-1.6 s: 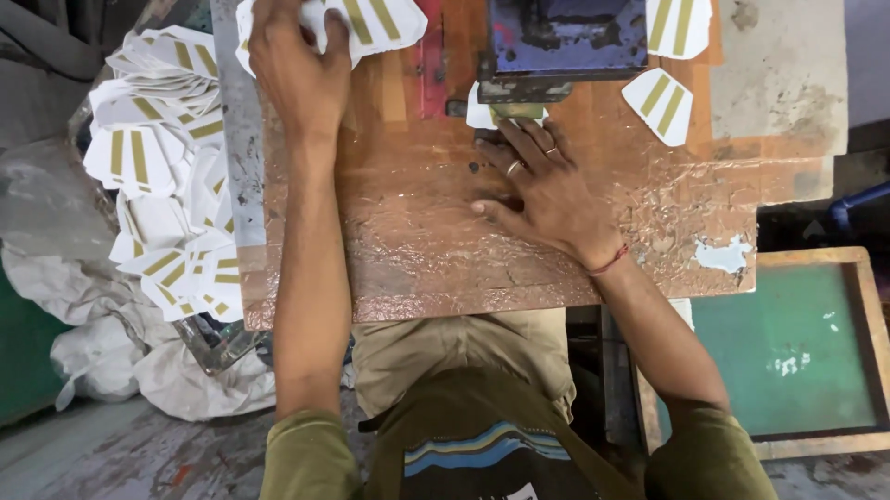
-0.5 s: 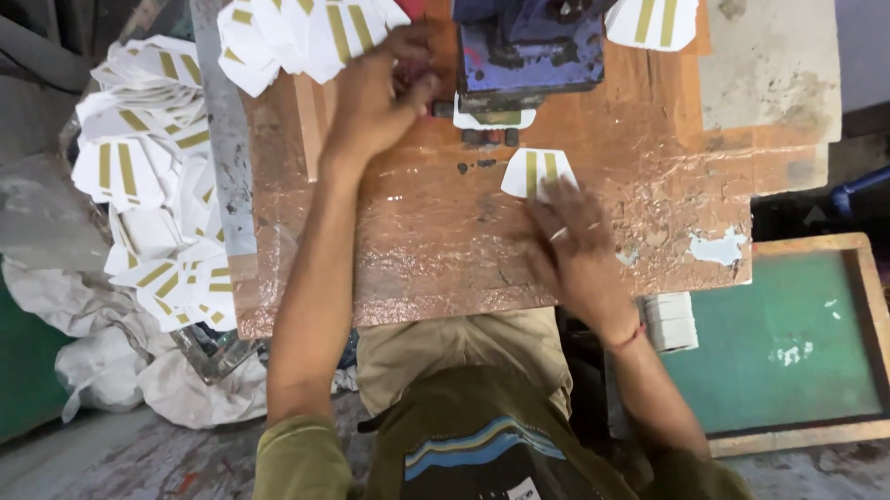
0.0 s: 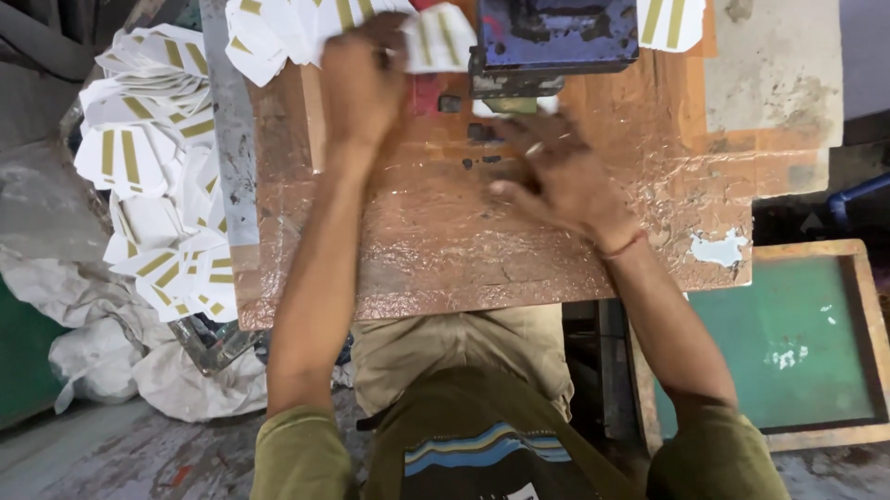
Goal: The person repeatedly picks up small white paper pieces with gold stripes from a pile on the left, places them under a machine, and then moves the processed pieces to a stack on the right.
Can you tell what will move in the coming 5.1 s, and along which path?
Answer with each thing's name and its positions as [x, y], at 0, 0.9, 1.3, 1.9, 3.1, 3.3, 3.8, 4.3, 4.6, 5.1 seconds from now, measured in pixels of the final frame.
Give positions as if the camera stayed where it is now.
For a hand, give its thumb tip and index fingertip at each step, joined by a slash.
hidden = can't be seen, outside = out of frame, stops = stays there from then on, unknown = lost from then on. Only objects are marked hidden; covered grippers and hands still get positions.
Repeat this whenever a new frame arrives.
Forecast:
white piece with gold stripes: [437, 39] outside hidden hidden hidden hidden hidden hidden hidden hidden
white piece with gold stripes: [515, 103] [502, 101] [502, 101] [423, 43] [377, 34] [377, 34] hidden hidden hidden hidden
white piece with gold stripes: hidden hidden hidden [622, 154] [503, 111] [497, 102] [502, 109] [502, 109] [502, 109] [417, 10]
white piece with gold stripes: hidden hidden hidden hidden [644, 160] [644, 160] [644, 160] [596, 157] [540, 177] [517, 109]
fanned stack of striped white pieces: [670, 19] [650, 9] [660, 44] [661, 60] stops
left hand: [400, 39]/[407, 14] [356, 14]/outside [399, 37]/outside [383, 45]/[390, 30] [339, 5]/[331, 4] outside [330, 7]/outside outside [439, 72]/[442, 20] [373, 22]/outside
right hand: [493, 187]/[497, 128] outside [609, 125]/[672, 70] [616, 176]/[632, 135] [468, 208]/[474, 144] [460, 202]/[469, 141] [509, 245]/[514, 204] [604, 183]/[604, 179] [520, 238]/[529, 198] [481, 189]/[491, 129]

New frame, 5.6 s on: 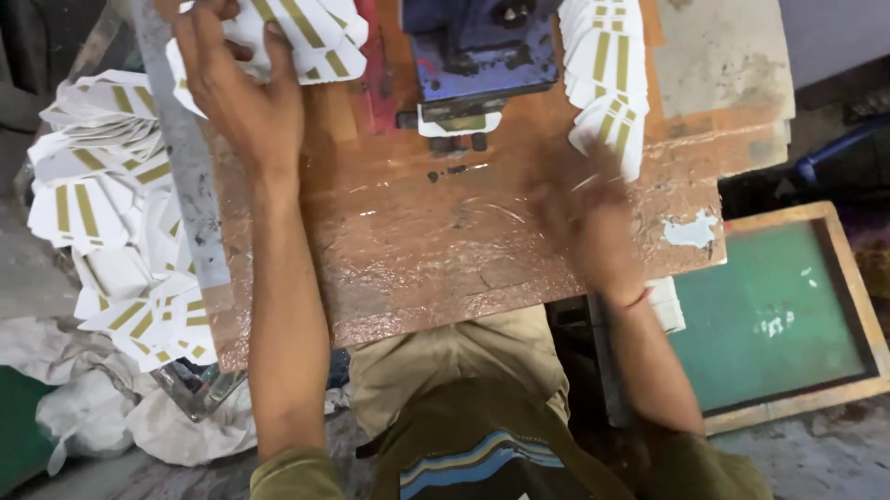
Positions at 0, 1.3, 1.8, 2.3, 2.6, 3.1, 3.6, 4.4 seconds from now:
white piece with gold stripes: [459, 122] [312, 35] hidden hidden hidden hidden hidden hidden
white piece with gold stripes: [608, 136] [463, 112] [462, 120] [462, 120] [460, 117] [306, 34] hidden hidden
white piece with gold stripes: hidden [615, 139] [614, 142] [498, 176] [524, 159] [463, 110] [462, 120] [456, 113]
white piece with gold stripes: hidden hidden hidden [614, 129] [614, 129] [614, 129] [612, 122] [528, 126]
left hand: [268, 34]/outside [277, 29]/outside [278, 42]/outside [384, 88]/[375, 35] [415, 103]/[420, 75] [283, 34]/[239, 1] [289, 31]/outside [408, 107]/[416, 80]
right hand: [540, 193]/[544, 151] [435, 213]/[439, 148] [596, 156]/[611, 130] [492, 239]/[499, 205] [492, 263]/[504, 198] [426, 208]/[429, 145] [617, 136]/[618, 123] [493, 221]/[508, 151]

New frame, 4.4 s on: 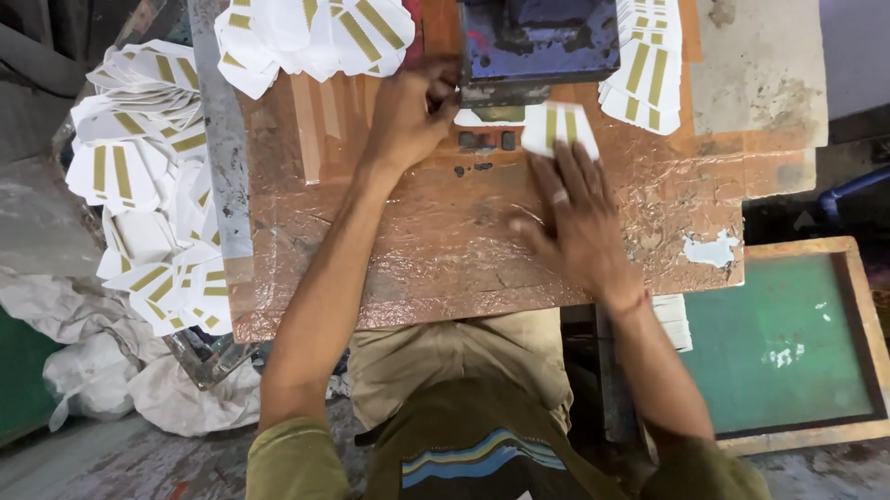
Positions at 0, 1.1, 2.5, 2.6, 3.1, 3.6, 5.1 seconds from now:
white piece with gold stripes: [488, 112] [373, 24] hidden hidden hidden hidden hidden
white piece with gold stripes: [559, 131] [493, 123] [371, 22] [368, 22] [371, 18] hidden hidden
white piece with gold stripes: hidden [650, 110] [501, 111] [502, 113] [497, 117] [502, 120] [376, 24]
white piece with gold stripes: hidden hidden [635, 138] [635, 138] [635, 138] [655, 134] [495, 117]
left hand: [441, 102]/[453, 77] [353, 32]/[347, 2] [339, 26]/[330, 11] [338, 25]/[330, 10] [340, 24]/[330, 6] [319, 16]/outside [333, 19]/outside
right hand: [514, 221]/[536, 154] [659, 122]/[653, 117] [458, 207]/[476, 127] [457, 212]/[476, 131] [453, 216]/[466, 146] [646, 150]/[649, 134] [578, 173]/[587, 146]

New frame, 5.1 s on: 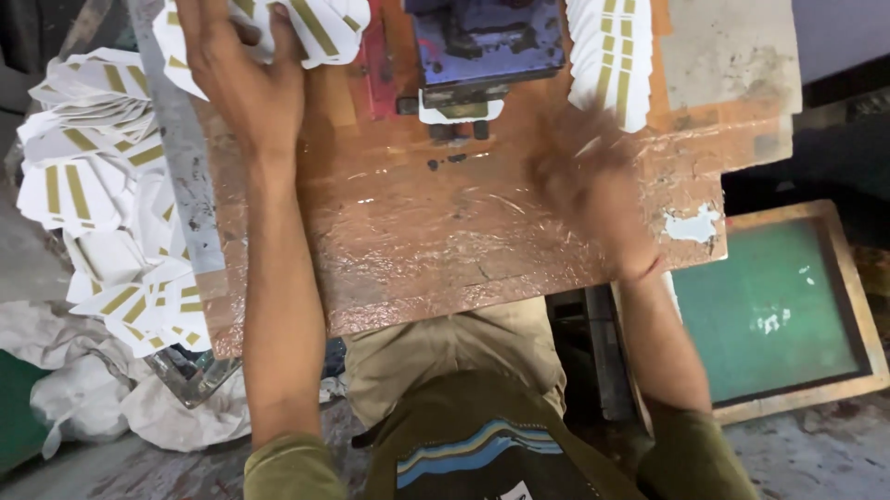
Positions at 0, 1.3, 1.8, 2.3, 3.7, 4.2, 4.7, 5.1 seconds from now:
white piece with gold stripes: [460, 108] [323, 17] hidden hidden hidden hidden hidden hidden
white piece with gold stripes: [610, 94] [471, 107] [462, 111] [462, 111] [326, 14] hidden hidden hidden
white piece with gold stripes: hidden [617, 110] [605, 100] [515, 162] [462, 109] [462, 109] [366, 23] [312, 26]
white piece with gold stripes: hidden hidden hidden [613, 96] [607, 84] [508, 165] [474, 101] [457, 106]
left hand: [276, 19]/outside [289, 22]/outside [276, 19]/outside [336, 40]/[336, 11] [294, 21]/outside [398, 88]/[394, 31] [328, 32]/outside [282, 21]/outside
right hand: [550, 159]/[557, 131] [454, 192]/[457, 134] [577, 148]/[584, 109] [521, 207]/[519, 188] [609, 105]/[615, 90] [492, 245]/[503, 189] [459, 185]/[463, 123] [460, 218]/[458, 164]

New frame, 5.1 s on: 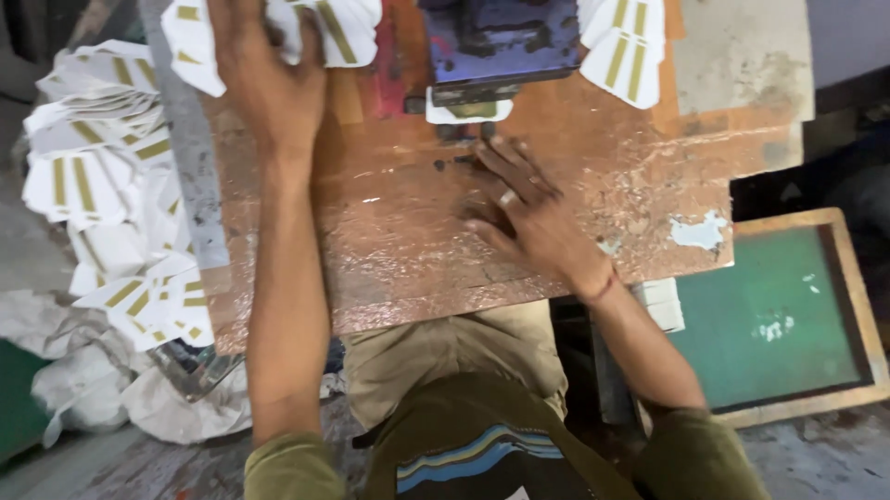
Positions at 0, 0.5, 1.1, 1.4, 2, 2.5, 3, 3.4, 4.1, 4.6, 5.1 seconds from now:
white piece with gold stripes: [469, 108] [469, 108] [482, 111] [356, 25] hidden hidden hidden hidden hidden hidden hidden
white piece with gold stripes: [623, 67] [610, 120] [527, 179] [491, 111] [479, 117] [479, 117] [425, 57] [346, 33] hidden hidden hidden
white piece with gold stripes: hidden hidden [617, 134] [617, 134] [611, 130] [515, 173] [549, 96] [480, 114] [483, 111] stops
left hand: [305, 22]/outside [314, 15]/outside [440, 100]/[448, 56] [329, 35]/[333, 21] [303, 28]/[276, 12] [401, 73]/[396, 37] [403, 70]/[415, 57] [317, 18]/outside [353, 41]/[330, 14] [355, 37]/[331, 20] [348, 35]/outside
right hand: [470, 225]/[471, 171] [616, 127]/[618, 112] [495, 275]/[509, 208] [476, 195]/[471, 124] [600, 157]/[617, 122] [517, 225]/[523, 202] [501, 184]/[523, 117] [444, 210]/[448, 147] [436, 221]/[438, 144] [429, 218]/[443, 137] [487, 191]/[491, 138]

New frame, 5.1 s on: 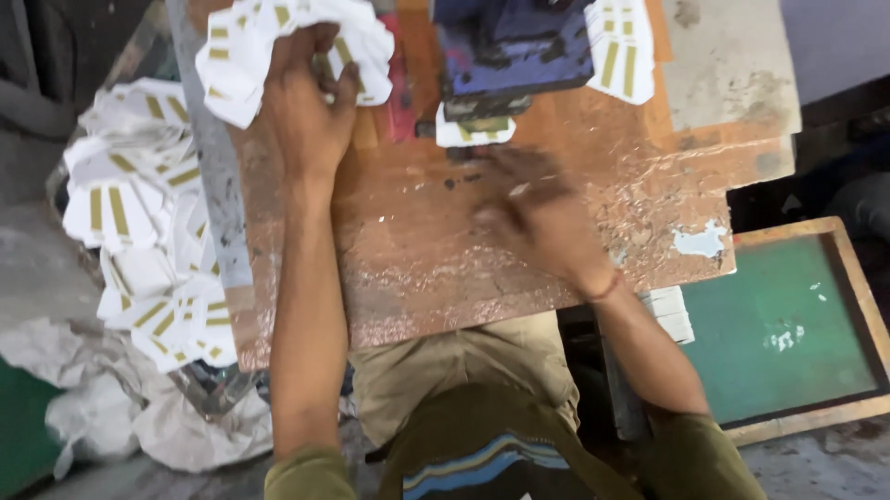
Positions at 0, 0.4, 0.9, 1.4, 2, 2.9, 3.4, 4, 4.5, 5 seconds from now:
white piece with gold stripes: [474, 128] [474, 128] [474, 128] [474, 128] [474, 128] [340, 45] hidden hidden hidden hidden
white piece with gold stripes: hidden hidden hidden [621, 132] [530, 192] [473, 138] [473, 138] [416, 64] [345, 53] hidden
white piece with gold stripes: hidden hidden hidden hidden [621, 130] [621, 130] [529, 194] [539, 116] [470, 130] [470, 130]
white piece with gold stripes: hidden hidden hidden hidden hidden hidden [621, 121] [621, 121] [621, 121] [605, 145]
fanned stack of striped white pieces: [620, 50] [609, 12] [619, 82] [618, 70] stops
left hand: [349, 67]/[331, 32] [355, 63]/[340, 25] [336, 66]/[318, 19] [261, 32]/outside [428, 113]/[428, 66] [316, 60]/[291, 26] [370, 82]/[361, 45] [387, 75]/[389, 43] [313, 54]/[289, 35] [329, 54]/[300, 19]
right hand: [484, 208]/[486, 158] [572, 28]/outside [607, 105]/[656, 50] [643, 137]/[634, 138] [498, 286]/[509, 225] [569, 188]/[593, 159] [527, 232]/[531, 213] [488, 201]/[498, 130] [476, 249]/[478, 188] [614, 169]/[612, 160]

